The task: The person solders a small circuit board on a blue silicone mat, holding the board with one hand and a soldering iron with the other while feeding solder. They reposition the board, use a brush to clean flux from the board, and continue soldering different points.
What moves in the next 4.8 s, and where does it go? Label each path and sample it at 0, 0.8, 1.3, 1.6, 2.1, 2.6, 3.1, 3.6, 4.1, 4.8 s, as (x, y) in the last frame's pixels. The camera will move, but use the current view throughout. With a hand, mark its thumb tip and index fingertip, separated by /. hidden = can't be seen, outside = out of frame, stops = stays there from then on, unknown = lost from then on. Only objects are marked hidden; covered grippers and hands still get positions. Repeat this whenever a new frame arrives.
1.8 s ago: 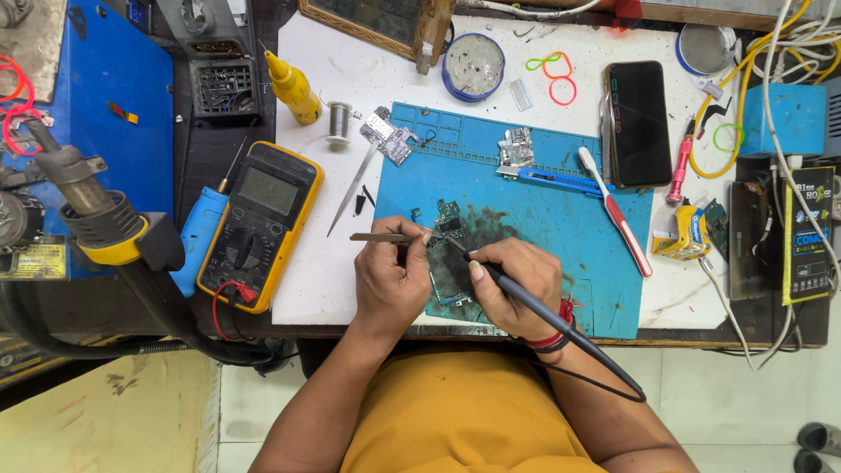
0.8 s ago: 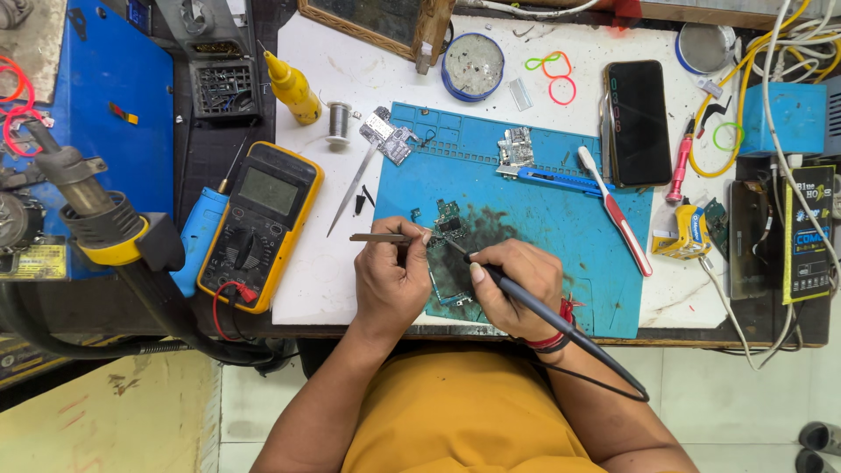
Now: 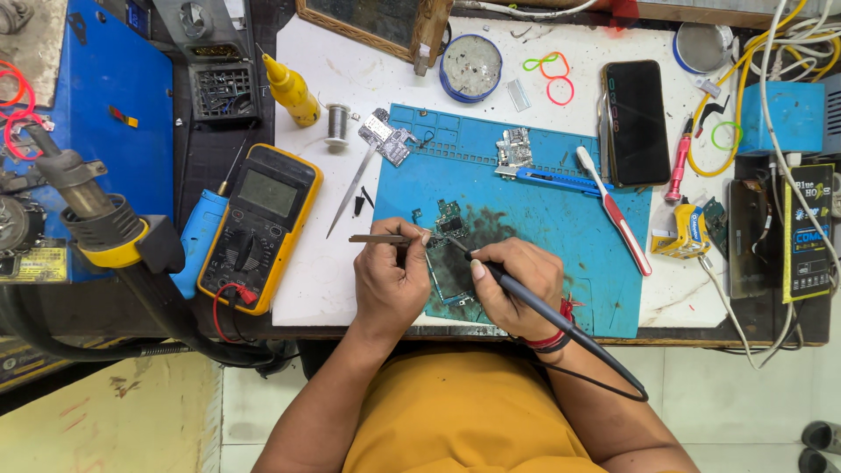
dark gray soldering iron: (528, 298) (502, 282) (462, 267) (519, 261) (474, 271) (498, 273) (532, 280) stops
metal tweezers: (392, 238) (390, 238) (357, 242) (381, 238) (389, 239) (381, 240) (390, 239) stops
left hand: (424, 234)/(415, 232) (425, 233)/(412, 231) (394, 231)/(379, 228) (419, 233)/(406, 229) (422, 234)/(409, 232) (420, 232)/(407, 230) (424, 233)/(413, 231) stops
right hand: (475, 261)/(479, 257) (468, 248)/(474, 226) (434, 267)/(438, 209) (489, 236)/(509, 201) (448, 267)/(453, 229) (468, 244)/(484, 215) (486, 253)/(488, 248) (481, 253)/(485, 252) stops

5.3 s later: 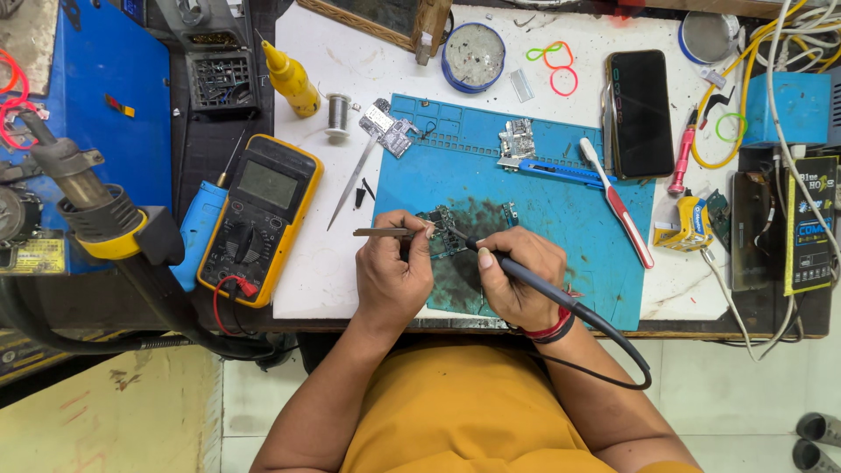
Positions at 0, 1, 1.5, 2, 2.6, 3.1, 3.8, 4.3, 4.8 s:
dark gray soldering iron: (532, 279) (530, 281) (530, 282) (531, 284) (536, 277) (536, 274) (480, 259) (478, 261) (504, 267)
metal tweezers: (396, 233) (395, 232) (396, 232) (396, 231) (484, 400) outside outside (563, 466) (337, 293)
left hand: (430, 226)/(417, 222) (430, 227)/(417, 223) (429, 226)/(417, 224) (429, 227)/(418, 225) outside/(466, 453) outside outside outside (367, 276)/(372, 256)
right hand: (484, 247)/(486, 247) (483, 248)/(486, 248) (484, 249)/(486, 247) (482, 250)/(486, 248) (495, 243)/(498, 233) (494, 241)/(500, 231) (460, 249)/(459, 217) (474, 254)/(457, 224) (477, 244)/(498, 208)

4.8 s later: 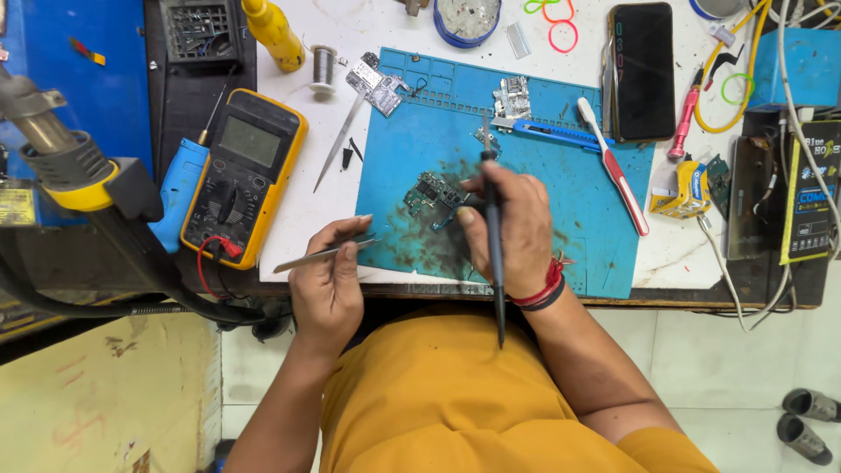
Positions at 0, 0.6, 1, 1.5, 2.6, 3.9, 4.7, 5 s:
dark gray soldering iron: (494, 230) (536, 233) (522, 231) stops
metal tweezers: (323, 255) (371, 182) (379, 183) stops
left hand: (353, 238)/(359, 218) (406, 181)/(404, 174) stops
right hand: (468, 207)/(489, 168) (494, 202)/(497, 201) (481, 204)/(487, 204) stops

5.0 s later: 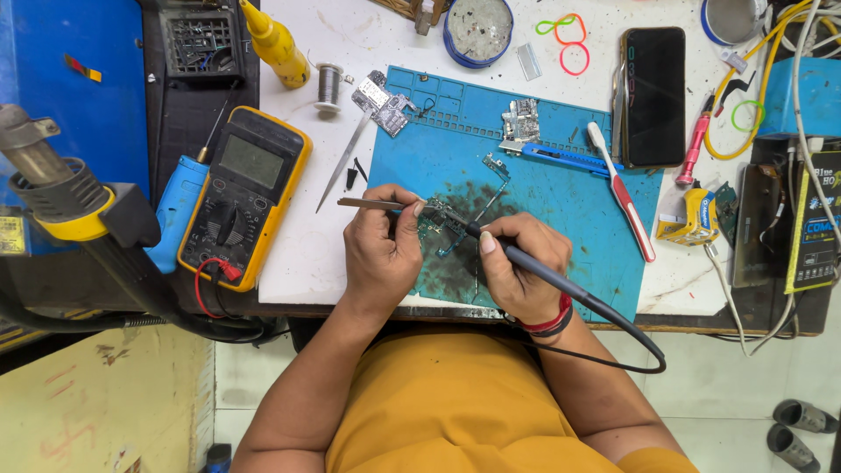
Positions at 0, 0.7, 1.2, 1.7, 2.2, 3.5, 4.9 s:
dark gray soldering iron: (530, 263) (528, 262) (528, 262) (528, 264) (528, 263) (527, 263) (488, 266)
right hand: (485, 232)/(489, 233) (485, 230)/(490, 231) (484, 230)/(491, 231) (484, 230)/(489, 231) (483, 230)/(488, 232) (485, 230)/(490, 234) (475, 249)/(475, 219)

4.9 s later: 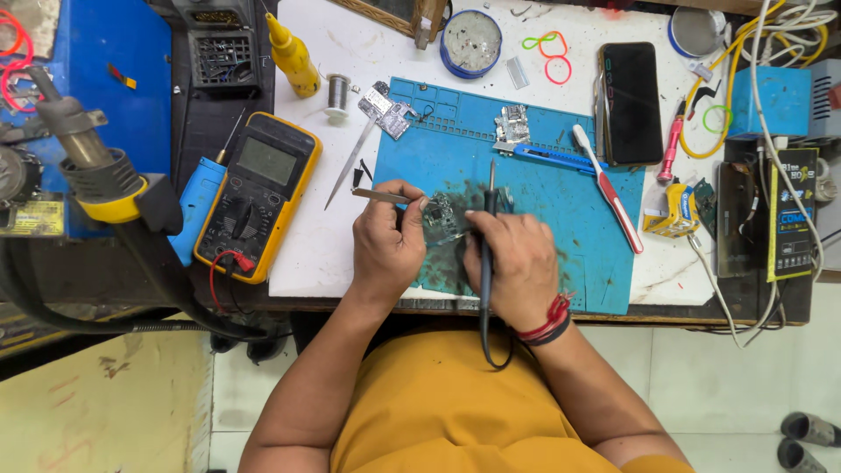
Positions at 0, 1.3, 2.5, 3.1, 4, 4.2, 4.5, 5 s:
dark gray soldering iron: (486, 256) (515, 255) (537, 256) stops
right hand: (474, 241)/(473, 211) (482, 223)/(503, 197) (494, 228)/(495, 232) (494, 229)/(494, 233) (494, 231)/(496, 233) stops

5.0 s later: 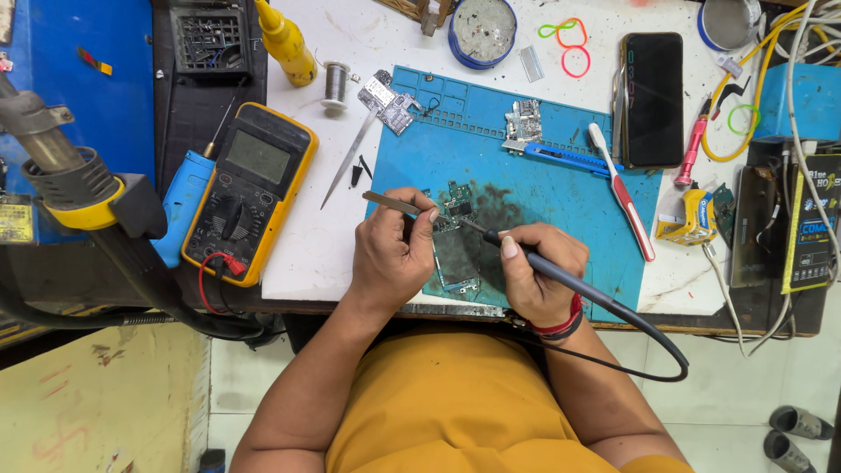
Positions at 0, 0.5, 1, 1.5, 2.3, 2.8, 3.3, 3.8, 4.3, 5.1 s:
dark gray soldering iron: (549, 269) (560, 278) (542, 281) (541, 281) (541, 282) (540, 281) (539, 282) (540, 282) (500, 251) (509, 251)
small green circuit board: (455, 219) (455, 219) (455, 219) (455, 219) (455, 219) (455, 219) (455, 219) (455, 219) (456, 219) (463, 205)
right hand: (507, 238)/(509, 239) (509, 244)/(513, 238) (499, 244)/(505, 248) (497, 243)/(503, 249) (496, 243)/(502, 249) (495, 244)/(500, 250) (494, 245)/(501, 249) (496, 245)/(502, 249) (485, 236)/(480, 205) (472, 228)/(501, 200)

